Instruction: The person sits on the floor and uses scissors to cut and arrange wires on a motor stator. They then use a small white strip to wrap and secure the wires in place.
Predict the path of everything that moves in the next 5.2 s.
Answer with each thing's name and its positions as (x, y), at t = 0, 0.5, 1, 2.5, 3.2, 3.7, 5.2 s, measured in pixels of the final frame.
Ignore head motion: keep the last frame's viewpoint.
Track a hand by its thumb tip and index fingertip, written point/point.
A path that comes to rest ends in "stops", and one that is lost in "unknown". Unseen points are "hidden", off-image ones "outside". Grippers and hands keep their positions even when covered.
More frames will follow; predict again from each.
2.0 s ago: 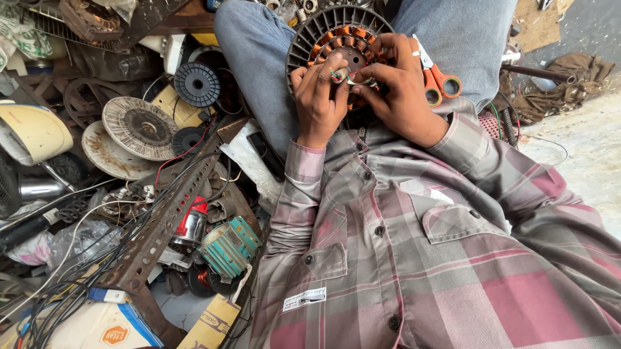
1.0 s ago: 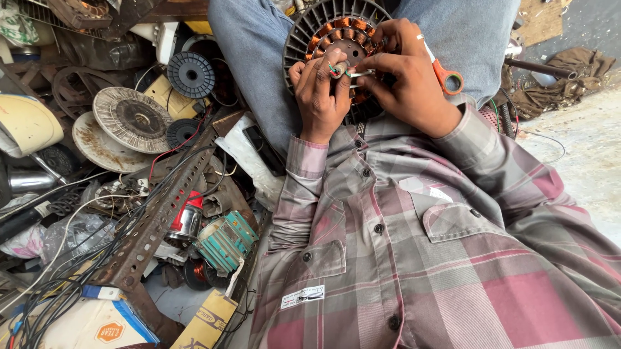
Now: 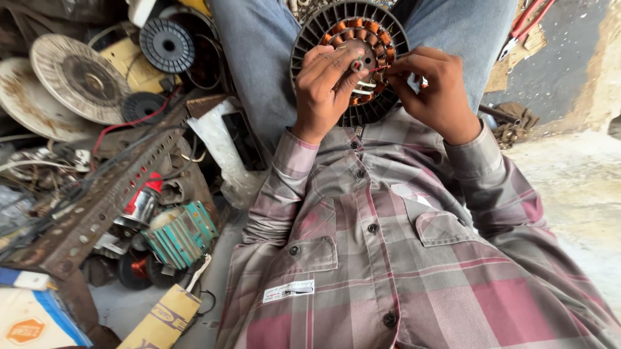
small white insulating sleeve: hidden hidden (315, 75) (413, 70) (412, 71) (414, 64) hidden
left hand: (365, 72)/(355, 51) (373, 78)/(373, 69) (311, 80)/(306, 73) (372, 75)/(369, 74) (386, 62)/(390, 58) (383, 60)/(375, 68) (379, 68)/(391, 48)
right hand: (391, 75)/(391, 70) (391, 66)/(388, 59) (401, 57)/(405, 61) (404, 71)/(403, 69) (401, 73)/(398, 70) (402, 66)/(398, 64) (396, 74)/(401, 63)

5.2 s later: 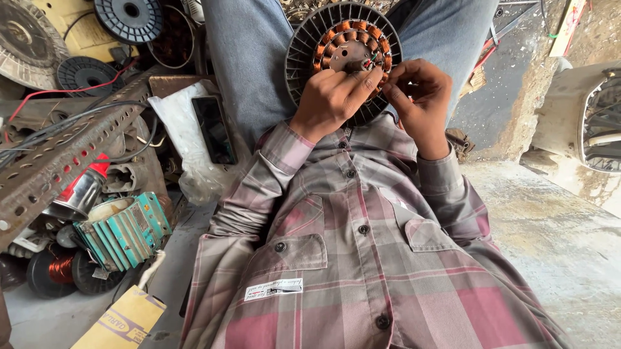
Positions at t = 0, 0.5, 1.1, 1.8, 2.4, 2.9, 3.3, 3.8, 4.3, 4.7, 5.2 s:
motor stator with copper coils: (352, 58) (354, 58) (356, 57) (362, 55) stops
left hand: (373, 75)/(390, 58) (375, 80)/(382, 68) (373, 84)/(378, 76) (385, 81)/(382, 80) (380, 87)/(385, 80) (382, 89)/(388, 81) (382, 90)/(388, 80) (381, 90)/(387, 80) (384, 89)/(390, 78) (382, 89)/(390, 79) (387, 85)/(391, 79)
right hand: (385, 84)/(391, 75) (389, 77)/(392, 78) (389, 85)/(391, 76) (397, 80)/(396, 78) (394, 89)/(399, 77) (408, 83)/(409, 84) (398, 85)/(401, 85) (399, 87)/(405, 85) (405, 84)/(401, 96) (398, 90)/(405, 89) (398, 91)/(402, 89)

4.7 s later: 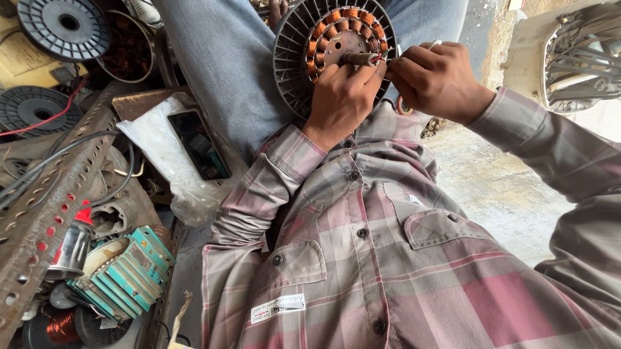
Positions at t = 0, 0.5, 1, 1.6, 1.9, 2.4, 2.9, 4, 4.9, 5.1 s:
motor stator with copper coils: (346, 47) (347, 45) (344, 45) (332, 47) (333, 45) (325, 47) (329, 47) stops
left hand: (372, 75)/(379, 63) (377, 70)/(380, 64) (369, 70)/(378, 58) (364, 69)/(368, 59) (360, 69)/(366, 57) (356, 70)/(360, 61) (351, 79)/(354, 62) (350, 66)/(357, 55) (346, 66)/(352, 54) (343, 68)/(348, 56)
right hand: (388, 73)/(394, 71) (387, 74)/(391, 71) (385, 80)/(383, 76) (367, 61)/(364, 70) (370, 75)/(371, 71) (359, 65)/(354, 68) (363, 66)/(360, 61) stops

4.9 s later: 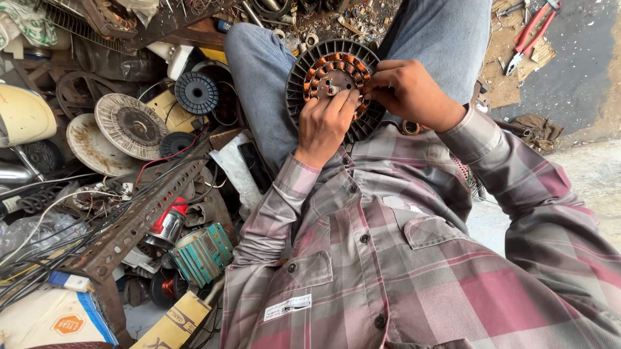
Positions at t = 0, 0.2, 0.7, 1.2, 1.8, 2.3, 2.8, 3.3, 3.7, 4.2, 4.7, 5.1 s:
left hand: (353, 97)/(356, 87) (352, 99)/(355, 89) (345, 102)/(340, 96) (341, 94)/(335, 78) (339, 97)/(339, 91) (341, 96)/(342, 90) (343, 96)/(343, 91) (343, 95)/(341, 91) (342, 95)/(340, 95) (342, 95)/(342, 92) (334, 84)/(334, 80) (328, 71)/(332, 74)
right hand: (369, 96)/(367, 91) (369, 97)/(367, 91) (360, 108)/(357, 88) (346, 105)/(352, 95) (358, 110)/(355, 93) (368, 105)/(361, 94) (367, 100)/(364, 92) (352, 106)/(354, 95) (356, 106)/(354, 94) (351, 107)/(351, 95) (354, 98)/(353, 88) (356, 94)/(355, 84)

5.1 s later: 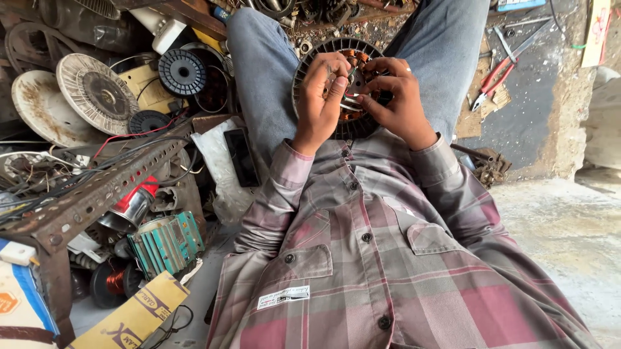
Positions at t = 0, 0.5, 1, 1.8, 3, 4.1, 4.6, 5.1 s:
motor stator with copper coils: (344, 84) (346, 85) (360, 80) (342, 86) (349, 84) stops
left hand: (347, 69)/(349, 73) (348, 68)/(352, 69) (347, 73)/(348, 71) (360, 64)/(355, 58) (368, 73)/(377, 62) (355, 63)/(354, 58) (355, 60)/(362, 45) (353, 88)/(349, 80)
right hand: (361, 100)/(363, 90) (361, 100)/(364, 93) (355, 96)/(363, 89) (363, 107)/(362, 99) (358, 115)/(356, 101) (353, 111)/(354, 102) (350, 106)/(355, 104) (361, 109)/(365, 102)

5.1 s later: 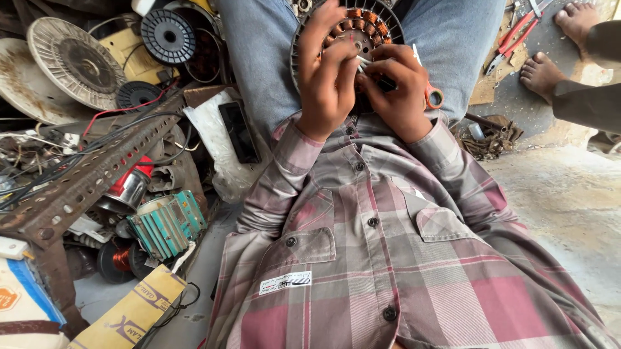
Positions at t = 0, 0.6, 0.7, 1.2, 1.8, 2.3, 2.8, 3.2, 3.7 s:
left hand: (358, 50)/(354, 41) (367, 54)/(359, 52) (367, 53)/(358, 48) (368, 55)/(359, 56) (365, 46)/(354, 53) (366, 55)/(356, 52) (376, 66)/(381, 54) (355, 34)/(350, 29) (310, 47)/(305, 40)
right hand: (366, 74)/(371, 67) (375, 66)/(380, 60) (374, 65)/(379, 60) (369, 65)/(376, 57) (373, 63)/(376, 50) (374, 59)/(375, 52) (370, 66)/(374, 50) (418, 78)/(424, 72) (427, 108)/(432, 91)

